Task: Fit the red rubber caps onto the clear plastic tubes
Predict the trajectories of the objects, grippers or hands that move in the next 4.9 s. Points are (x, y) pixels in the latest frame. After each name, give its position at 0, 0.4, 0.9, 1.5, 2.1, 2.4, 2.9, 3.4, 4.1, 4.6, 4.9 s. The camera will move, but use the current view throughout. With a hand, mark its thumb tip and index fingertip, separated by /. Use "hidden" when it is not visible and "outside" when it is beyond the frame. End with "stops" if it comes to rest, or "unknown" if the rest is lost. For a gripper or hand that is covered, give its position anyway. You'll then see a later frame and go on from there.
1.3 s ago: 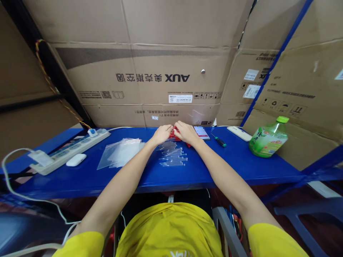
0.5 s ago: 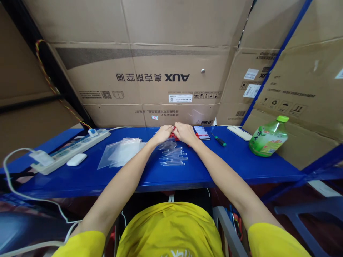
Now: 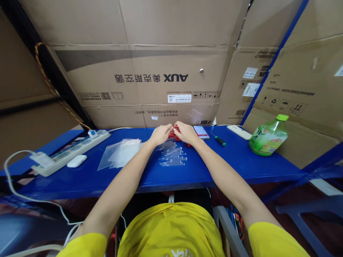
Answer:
red rubber cap: (174, 128) (173, 127) (173, 127) (175, 126) (175, 127) (175, 128) (174, 127) (176, 128) (181, 121) (189, 128) hidden
clear plastic tube: (172, 128) (172, 127) (172, 128) (172, 127) (173, 128) (174, 128) (173, 128) (174, 128) (173, 121) (173, 140) hidden
left hand: (173, 128)/(171, 133) (173, 127)/(170, 133) (175, 127)/(171, 134) (173, 126)/(172, 133) (175, 126)/(172, 133) (175, 129)/(174, 133) (173, 128)/(173, 133) (175, 128)/(175, 134) (173, 120)/(169, 130) (174, 142)/(172, 141) (174, 139)/(172, 140)
right hand: (174, 129)/(175, 129) (174, 129)/(175, 129) (174, 130)/(175, 129) (175, 128)/(175, 126) (175, 129)/(176, 129) (176, 128)/(176, 130) (175, 129)/(175, 128) (177, 128)/(177, 130) (181, 120)/(181, 124) (189, 130)/(189, 130) (187, 129)/(190, 132)

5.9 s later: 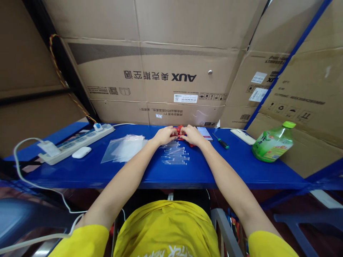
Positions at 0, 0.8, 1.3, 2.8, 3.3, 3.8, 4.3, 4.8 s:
red rubber cap: (179, 133) (178, 128) stops
clear plastic tube: (176, 133) (176, 128) hidden (177, 128) stops
left hand: (176, 137)/(176, 136) (175, 130)/(176, 132) (176, 129)/(175, 134) (178, 129)/(178, 131) (179, 127)/(177, 135) (178, 124)/(177, 130) (177, 127)/(177, 130) (176, 127)/(177, 130)
right hand: (181, 136)/(181, 135) (179, 130)/(179, 129) (179, 131)/(179, 130) (179, 129)/(180, 130) (179, 130)/(179, 131) (181, 126)/(179, 127) (180, 130)/(179, 132) (178, 130)/(177, 130)

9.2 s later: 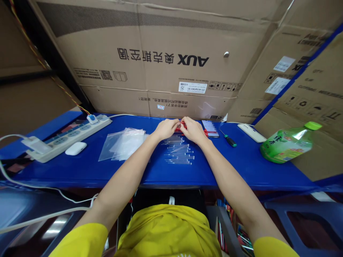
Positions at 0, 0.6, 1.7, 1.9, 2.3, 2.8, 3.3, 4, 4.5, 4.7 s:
red rubber cap: (181, 124) (182, 123) (182, 124) (181, 121) (180, 120) (181, 121) (180, 124) (182, 123) (184, 120) (194, 115)
clear plastic tube: (180, 124) hidden hidden (179, 122) hidden hidden hidden hidden (182, 121) (183, 117)
left hand: (179, 124)/(178, 128) (181, 123)/(181, 129) (180, 125)/(179, 129) (179, 123)/(177, 128) (180, 121)/(178, 126) (180, 122)/(179, 127) (179, 126)/(178, 127) (180, 125)/(179, 128) (184, 118)/(181, 128) (183, 112)/(178, 125)
right hand: (181, 125)/(181, 125) (182, 124)/(182, 124) (182, 126)/(182, 127) (181, 123)/(181, 125) (182, 122)/(180, 122) (182, 122)/(180, 123) (182, 126)/(182, 127) (182, 126)/(182, 125) (184, 122)/(185, 124) (190, 118)/(191, 120)

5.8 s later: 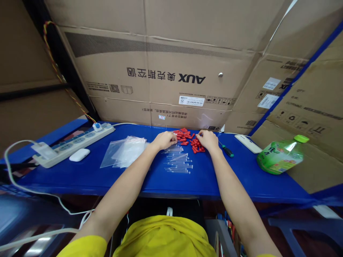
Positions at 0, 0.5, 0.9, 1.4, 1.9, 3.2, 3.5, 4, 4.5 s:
red rubber cap: hidden (180, 141) (181, 137) (181, 134) stops
clear plastic tube: hidden (177, 141) (178, 138) (179, 135) stops
left hand: (175, 142)/(175, 143) (174, 143)/(175, 144) (180, 141)/(178, 141) (180, 135)/(179, 138) stops
right hand: (197, 135)/(199, 136) (184, 145)/(184, 144) (183, 142)/(183, 140) (181, 137)/(181, 136) (181, 137)/(182, 136) stops

